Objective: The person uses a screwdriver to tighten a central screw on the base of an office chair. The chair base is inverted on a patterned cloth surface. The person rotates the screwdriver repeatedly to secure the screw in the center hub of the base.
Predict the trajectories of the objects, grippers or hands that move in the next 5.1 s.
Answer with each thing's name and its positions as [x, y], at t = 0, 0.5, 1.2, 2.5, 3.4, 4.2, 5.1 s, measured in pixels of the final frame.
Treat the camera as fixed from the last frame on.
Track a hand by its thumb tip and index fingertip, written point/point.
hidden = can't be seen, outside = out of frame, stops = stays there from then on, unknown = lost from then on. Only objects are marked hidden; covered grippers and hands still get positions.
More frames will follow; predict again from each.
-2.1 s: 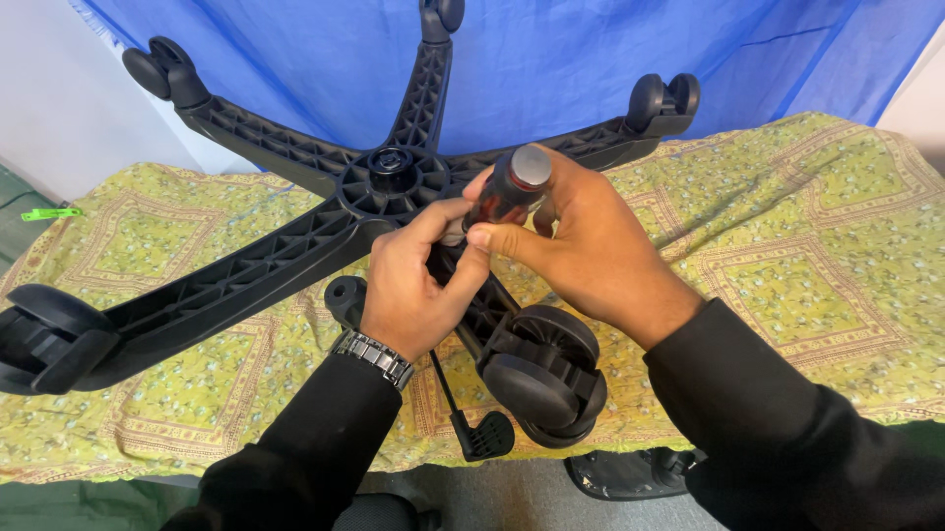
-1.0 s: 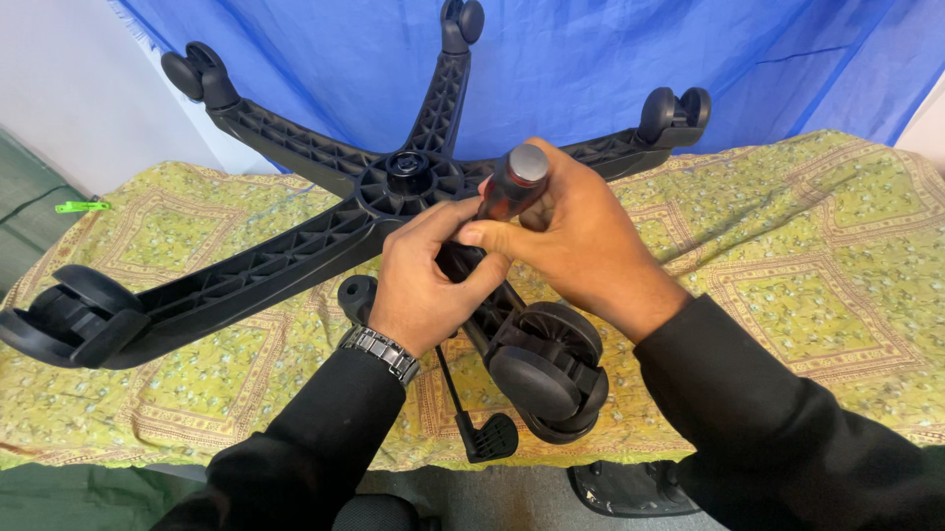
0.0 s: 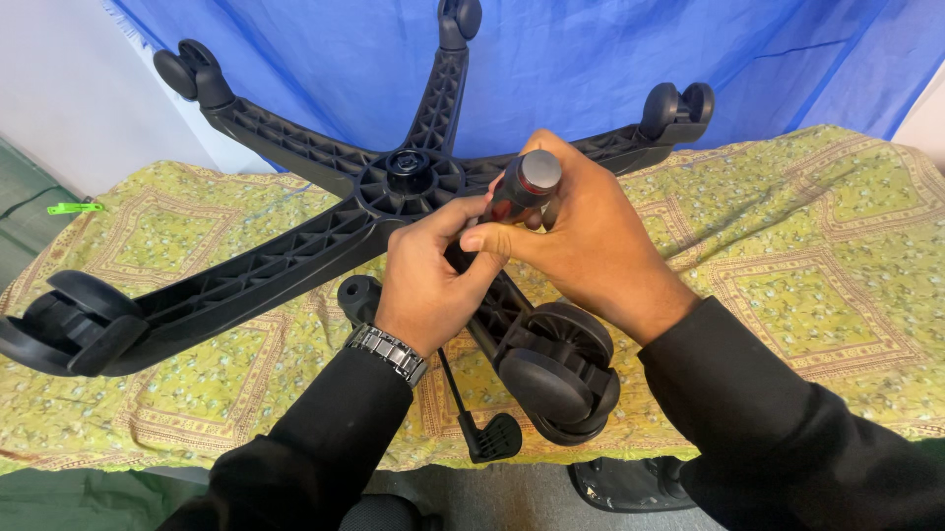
red and black screwdriver: [515, 199] [518, 201] [532, 191] [536, 185] [530, 196] [542, 183] [542, 181]
left hand: [505, 239]/[497, 201] [509, 232]/[495, 205] [511, 237]/[503, 184] [521, 233]/[504, 192] [523, 245]/[505, 201] [522, 237]/[510, 191] [529, 229]/[511, 185]
right hand: [471, 241]/[511, 202] [476, 240]/[508, 202] [491, 236]/[513, 197] [502, 228]/[503, 192] [485, 235]/[500, 207] [499, 225]/[516, 184] [497, 224]/[513, 186]

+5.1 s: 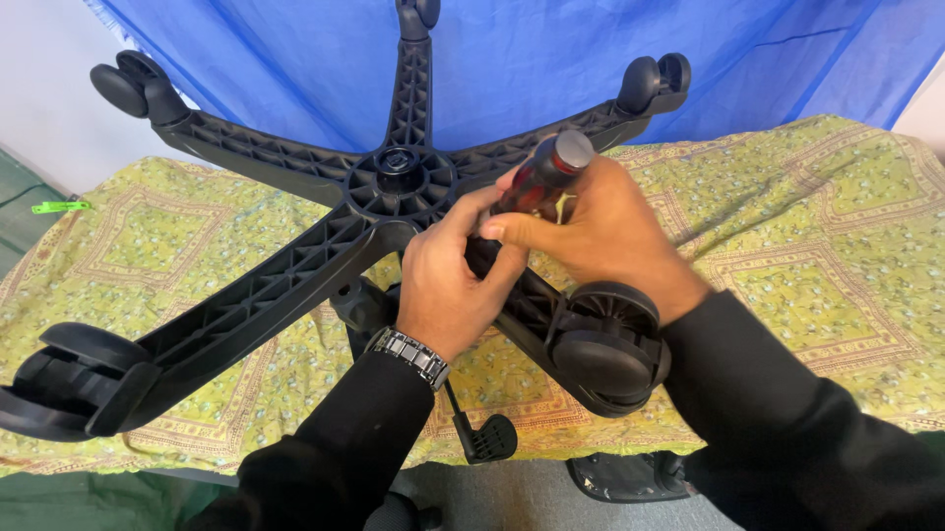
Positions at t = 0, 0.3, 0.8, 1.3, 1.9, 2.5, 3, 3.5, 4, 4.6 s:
red and black screwdriver: [534, 186] [531, 191] [528, 182] [532, 184] [521, 189] [514, 194] [511, 197] [512, 209] [509, 206] [516, 190]
left hand: [523, 235]/[503, 191] [516, 236]/[500, 208] [514, 229]/[499, 193] [513, 228]/[496, 188] [517, 241]/[493, 196] [503, 242]/[489, 199] [503, 238]/[489, 198] [502, 246]/[492, 205] [503, 249]/[496, 207] [498, 236]/[486, 205]
right hand: [491, 231]/[505, 191] [502, 230]/[494, 194] [492, 223]/[497, 180] [490, 222]/[497, 193] [474, 236]/[500, 197] [478, 238]/[507, 197] [483, 242]/[492, 194] [484, 247]/[475, 196] [465, 248]/[466, 206] [475, 234]/[484, 198]

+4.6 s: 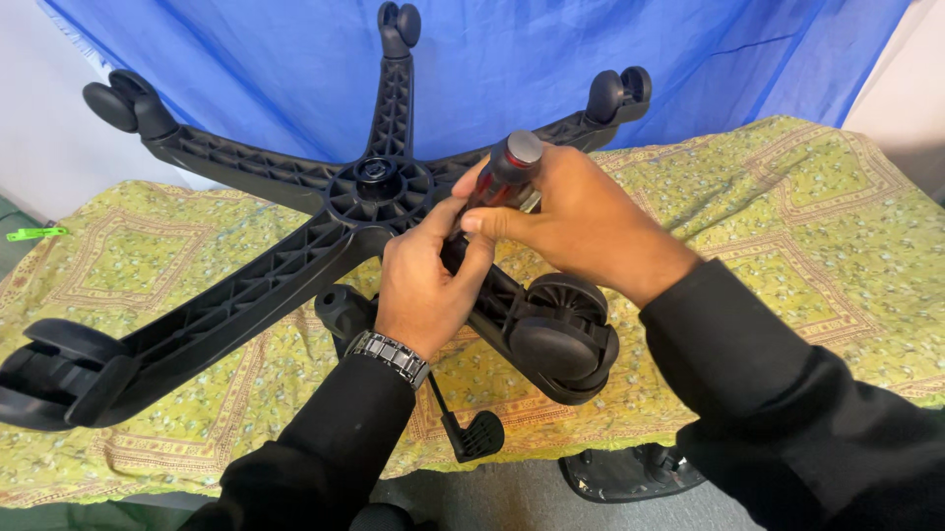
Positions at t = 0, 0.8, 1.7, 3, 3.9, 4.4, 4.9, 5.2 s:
red and black screwdriver: [499, 184] [490, 191] [489, 192] [477, 203] [481, 210] [487, 206] [489, 199] [485, 196]
right hand: [461, 226]/[469, 194] [475, 237]/[469, 199] [459, 234]/[449, 205] [462, 241]/[448, 206] [460, 244]/[447, 213] [458, 246]/[454, 214] [462, 237]/[462, 208] [454, 232]/[461, 200]

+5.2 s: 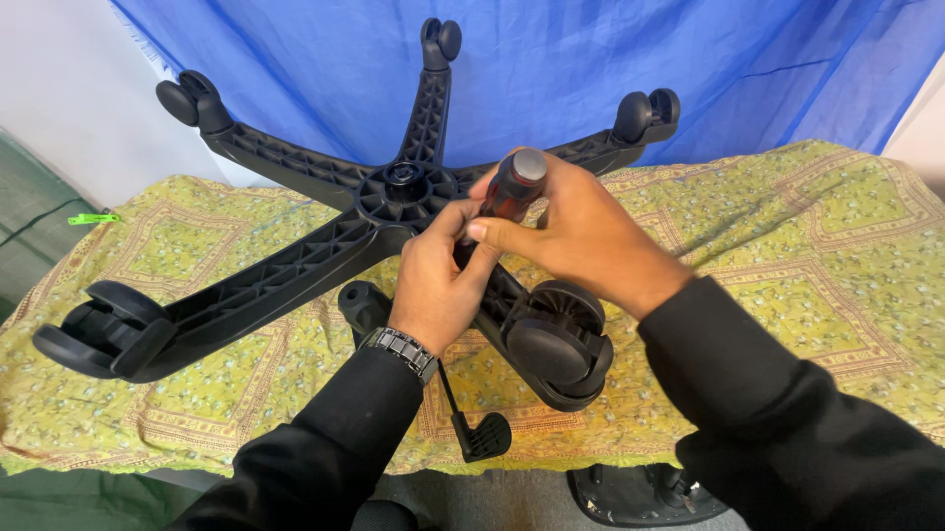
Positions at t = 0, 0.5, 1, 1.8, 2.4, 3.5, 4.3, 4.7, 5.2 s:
right hand: [473, 233]/[481, 203] [482, 233]/[478, 194] [480, 235]/[475, 204] [487, 246]/[477, 209] [479, 238]/[496, 209] [481, 252]/[484, 208] [466, 235]/[502, 206] [478, 237]/[500, 201] [477, 230]/[500, 200]

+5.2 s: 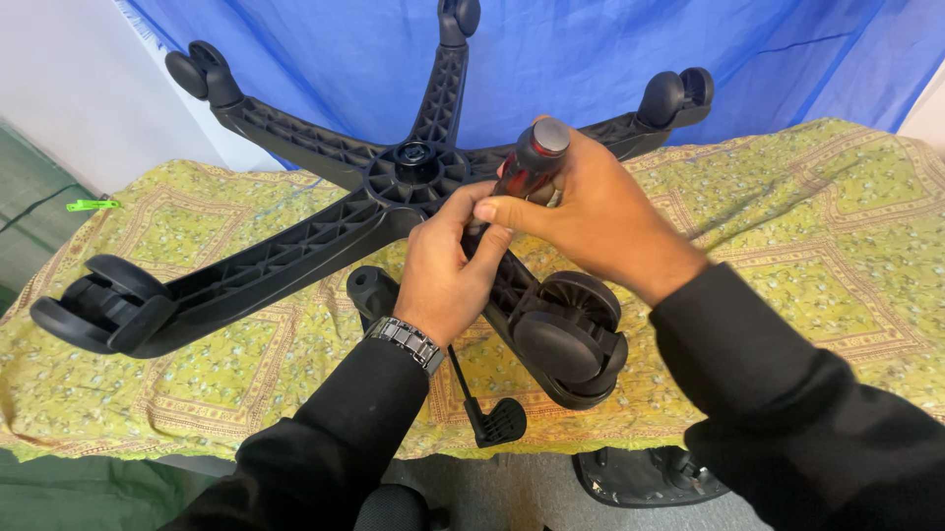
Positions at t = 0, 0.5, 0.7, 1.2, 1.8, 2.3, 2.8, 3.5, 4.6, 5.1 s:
right hand: [488, 213]/[512, 182] [498, 223]/[492, 180] [484, 218]/[503, 186] [479, 210]/[506, 172] [483, 221]/[509, 186] [497, 216]/[500, 186] [502, 218]/[496, 174] [486, 216]/[520, 185] [501, 220]/[507, 183] [500, 220]/[507, 189]

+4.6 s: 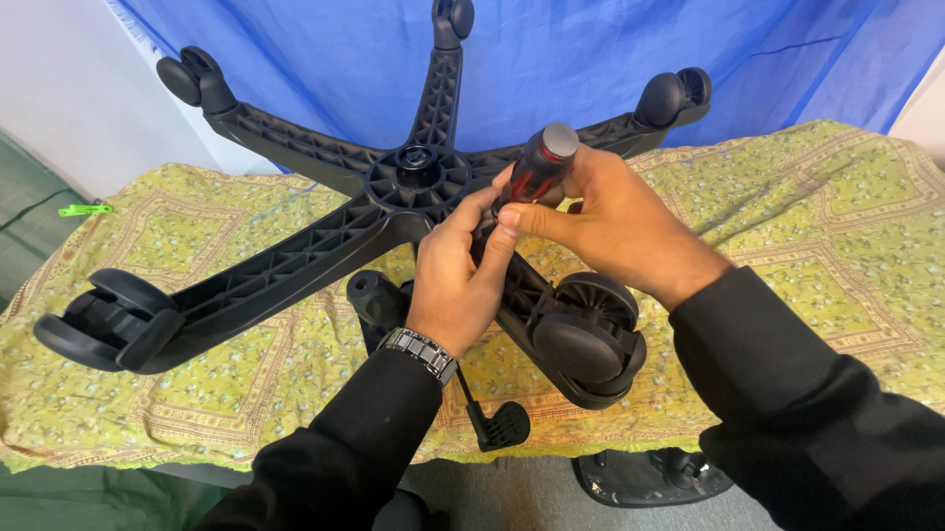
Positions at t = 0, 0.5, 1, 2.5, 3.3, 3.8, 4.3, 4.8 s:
right hand: [503, 223]/[508, 185] [503, 222]/[508, 191] [491, 226]/[505, 195] [498, 220]/[516, 188] [490, 216]/[526, 187] [487, 215]/[526, 182] [481, 198]/[537, 172] [487, 199]/[515, 176]

